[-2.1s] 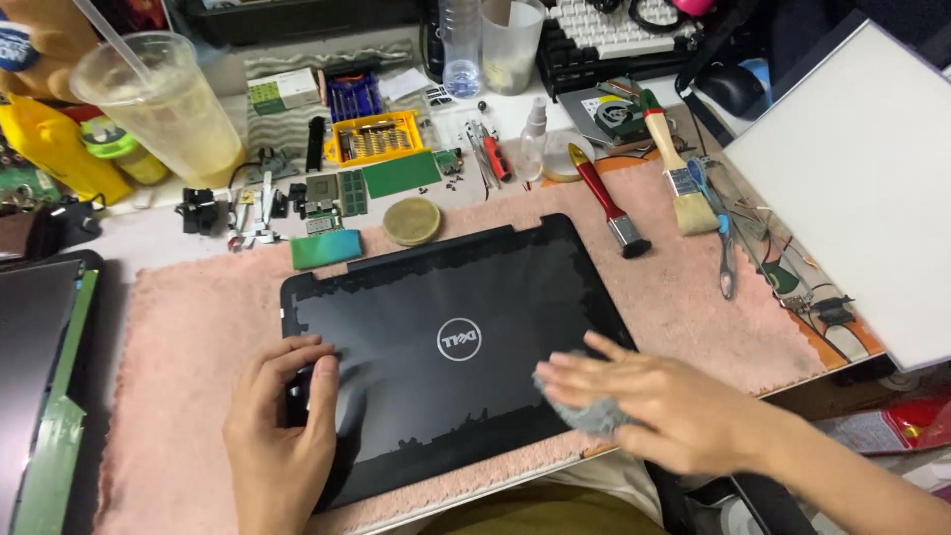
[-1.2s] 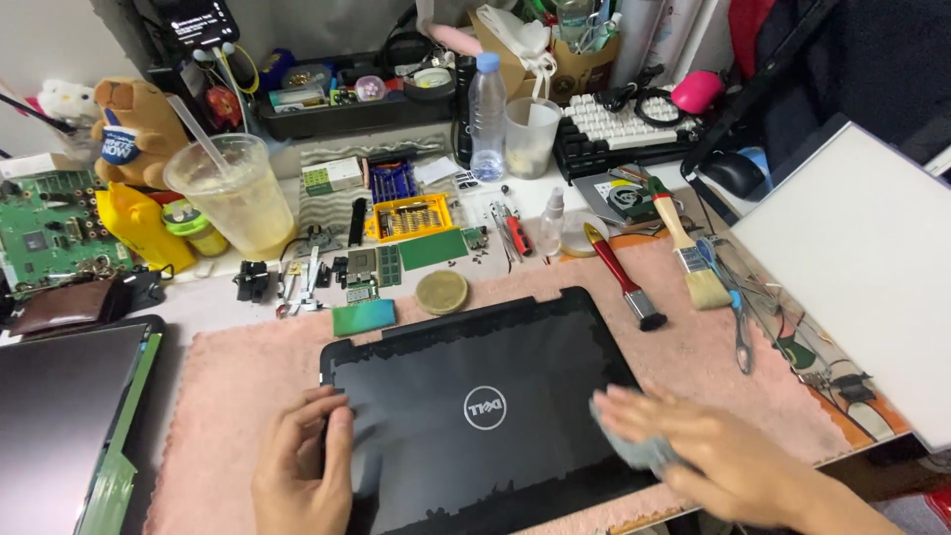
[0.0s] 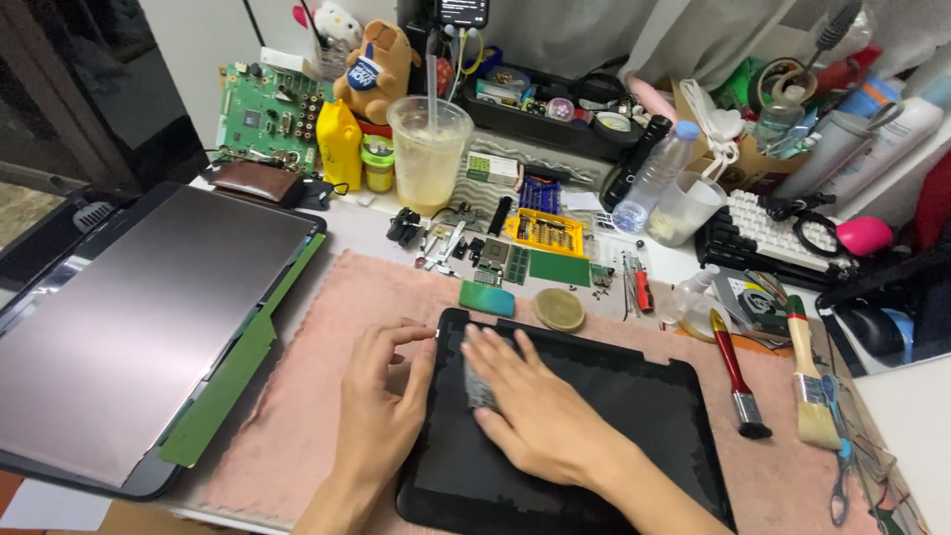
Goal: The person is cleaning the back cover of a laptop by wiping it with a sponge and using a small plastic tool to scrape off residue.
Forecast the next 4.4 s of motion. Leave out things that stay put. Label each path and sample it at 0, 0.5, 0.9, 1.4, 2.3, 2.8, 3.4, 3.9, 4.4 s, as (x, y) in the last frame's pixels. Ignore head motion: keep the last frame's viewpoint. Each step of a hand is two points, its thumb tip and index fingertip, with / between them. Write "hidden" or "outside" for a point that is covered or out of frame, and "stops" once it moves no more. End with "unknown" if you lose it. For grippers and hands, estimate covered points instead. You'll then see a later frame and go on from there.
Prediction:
gray cleaning cloth: (480, 385) (455, 379) (643, 407) (599, 415) (623, 429) (608, 436) (455, 431) (689, 483) (408, 475)
left hand: (428, 349)/(434, 338) (408, 342)/(415, 333) (410, 343)/(417, 336) (412, 342)/(417, 336) (408, 344)/(416, 338) (413, 345)/(423, 343) (400, 342)/(410, 346) stops
right hand: (474, 411)/(460, 345) (453, 405)/(436, 346) (645, 436)/(632, 372) (599, 441)/(588, 374) (623, 456)/(612, 390) (600, 460)/(603, 395) (456, 457)/(446, 385) (682, 512)/(684, 436) (399, 503)/(401, 413)

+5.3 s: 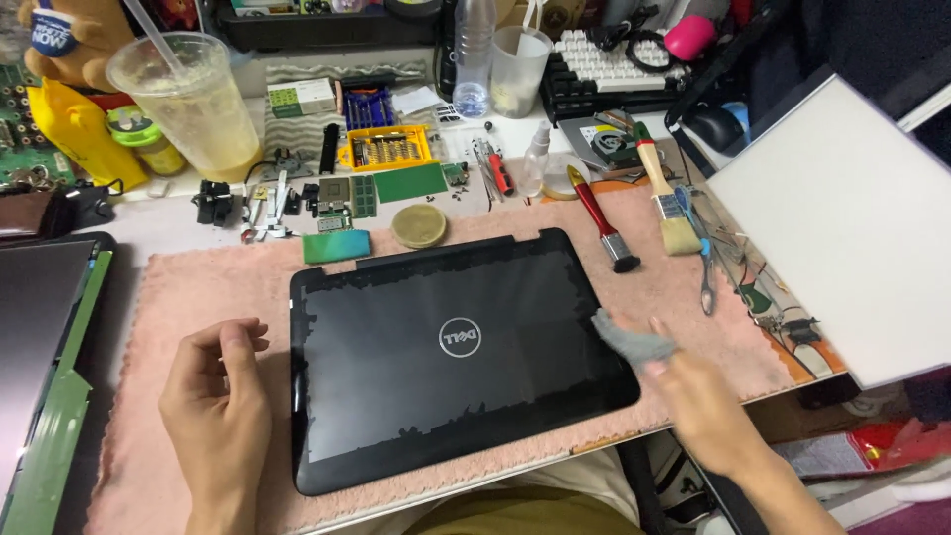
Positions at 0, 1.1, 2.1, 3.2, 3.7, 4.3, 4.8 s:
gray cleaning cloth: (635, 343) (655, 368) (414, 429) (625, 344) (366, 385) (569, 340) (543, 332)
left hand: (233, 330)/(252, 332) (235, 331)/(251, 333) (246, 326)/(267, 321) (239, 332)/(261, 333) (241, 327)/(268, 331) (235, 337)/(253, 319) (257, 346)/(275, 307)
right hand: (648, 362)/(622, 322) (655, 376)/(644, 378) (396, 441)/(411, 435) (622, 345)/(602, 349) (332, 388)/(335, 400) (578, 338)/(538, 349) (538, 336)/(523, 345)

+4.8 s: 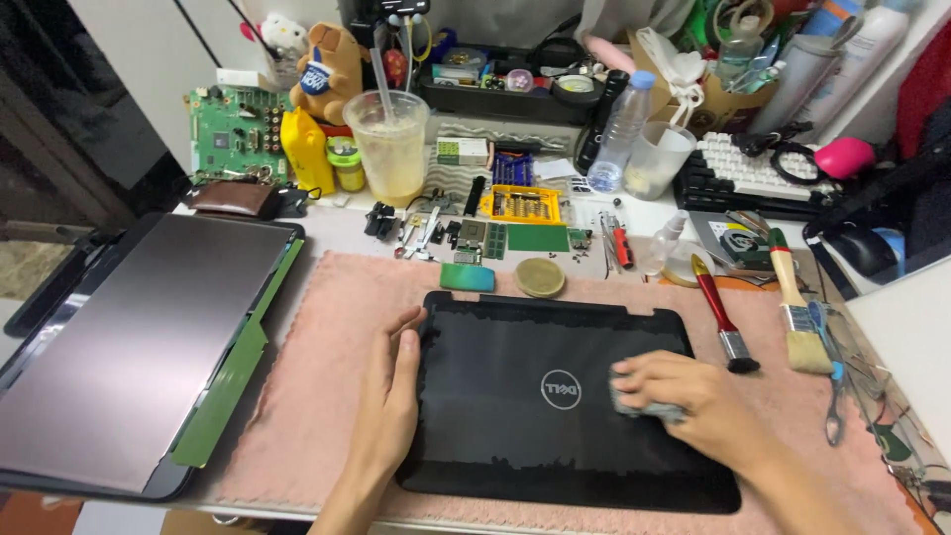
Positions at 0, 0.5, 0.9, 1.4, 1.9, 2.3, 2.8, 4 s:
gray cleaning cloth: (645, 404) (452, 379) (595, 388) (680, 394) (455, 365) (492, 369) (713, 396) (536, 346)
right hand: (638, 407)/(622, 410) (443, 370)/(438, 379) (603, 384)/(563, 382) (673, 395)/(655, 399) (436, 363)/(435, 364) (484, 369)/(477, 374) (699, 400)/(686, 395) (538, 348)/(513, 349)

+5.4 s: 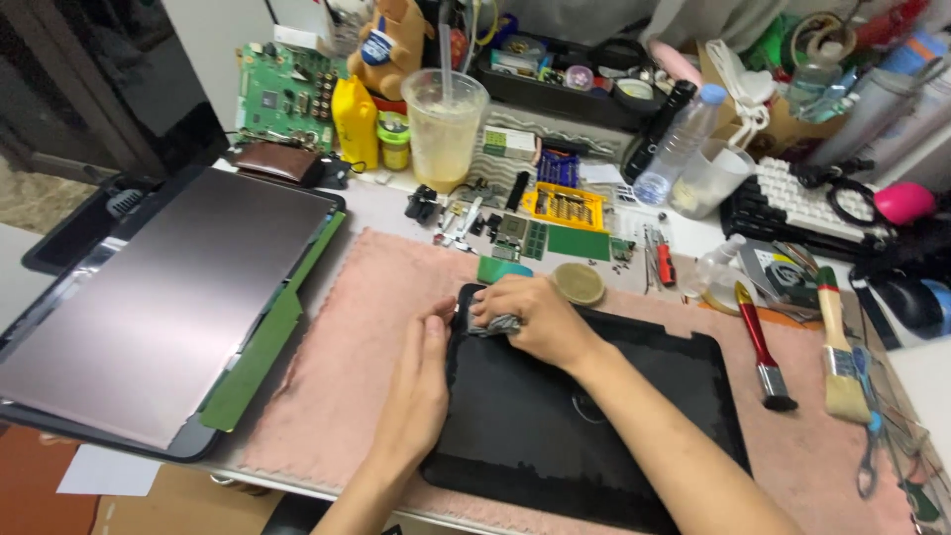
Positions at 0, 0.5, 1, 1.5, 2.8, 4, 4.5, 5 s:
gray cleaning cloth: (496, 322) (480, 324) (512, 337) (525, 358) (495, 293) (502, 316) (491, 436) (531, 311)
left hand: (432, 323)/(453, 303) (464, 332)/(457, 308) (523, 375)/(513, 341) (502, 364)/(502, 362) (429, 331)/(421, 304) (428, 338)/(431, 331) (447, 353)/(442, 340) (440, 348)/(445, 344)
right hand: (516, 325)/(478, 326) (476, 355)/(475, 308) (523, 353)/(508, 338) (520, 364)/(522, 355) (480, 302)/(478, 291) (487, 326)/(491, 319) (477, 446)/(480, 438) (513, 321)/(517, 307)

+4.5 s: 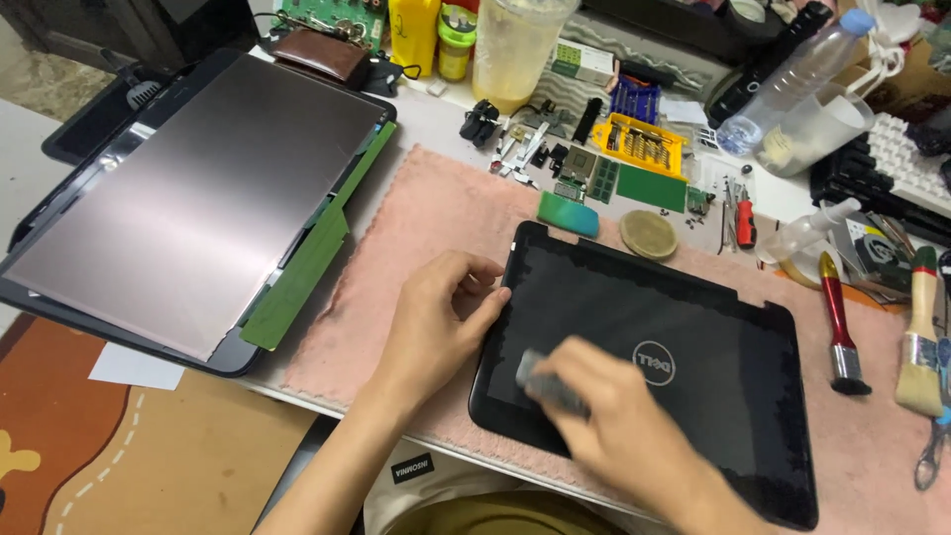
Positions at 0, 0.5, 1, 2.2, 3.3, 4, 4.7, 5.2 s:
gray cleaning cloth: (547, 385) (592, 258) (564, 407) (584, 379) (599, 346) (612, 435) (632, 311) (647, 407)
left hand: (504, 293)/(500, 278) (499, 286)/(504, 283) (503, 289)/(509, 283) (522, 310)/(524, 286) (518, 323)/(522, 299) (521, 325)/(524, 306) (532, 338)/(534, 329) (621, 408)/(628, 384)
right hand: (531, 394)/(534, 386) (571, 266)/(576, 251) (583, 426)/(560, 406) (615, 384)/(566, 365) (628, 359)/(581, 330) (645, 460)/(603, 417) (652, 328)/(619, 298) (682, 420)/(636, 389)

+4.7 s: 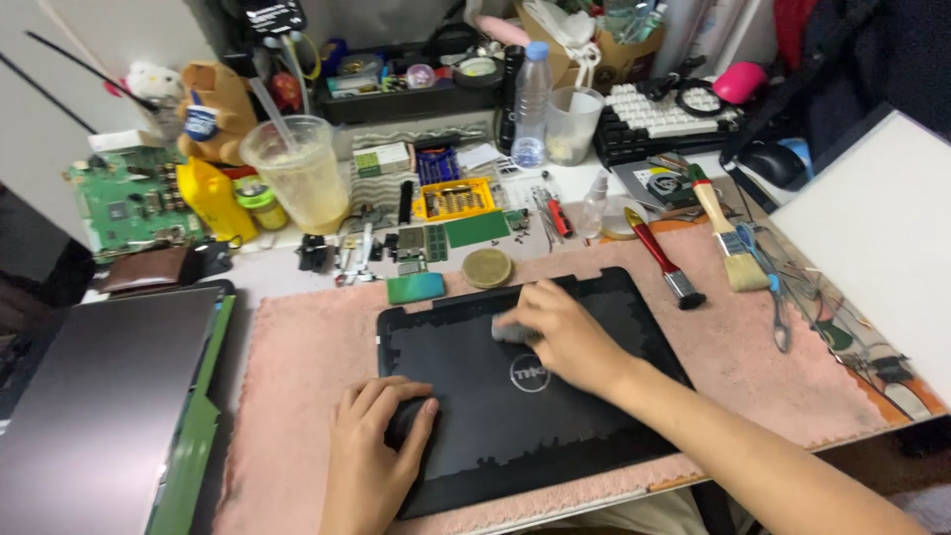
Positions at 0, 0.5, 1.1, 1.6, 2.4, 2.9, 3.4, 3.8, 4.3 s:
gray cleaning cloth: (514, 330) (555, 406) (559, 380) (566, 352) (618, 415) (565, 298) (631, 388) (582, 284) (672, 421)
left hand: (431, 405)/(432, 395) (525, 423)/(523, 398) (526, 430)/(520, 404) (525, 433)/(519, 408) (521, 432)/(520, 405) (509, 431)/(505, 408) (511, 433)/(506, 406) (511, 428)/(506, 404) (518, 432)/(513, 408)
right hand: (538, 335)/(498, 326) (589, 400)/(536, 397) (601, 385)/(538, 373) (599, 355)/(545, 349) (657, 407)/(598, 414) (590, 302)/(547, 297) (674, 393)/(608, 387) (613, 289)/(564, 281) (731, 437)/(647, 417)

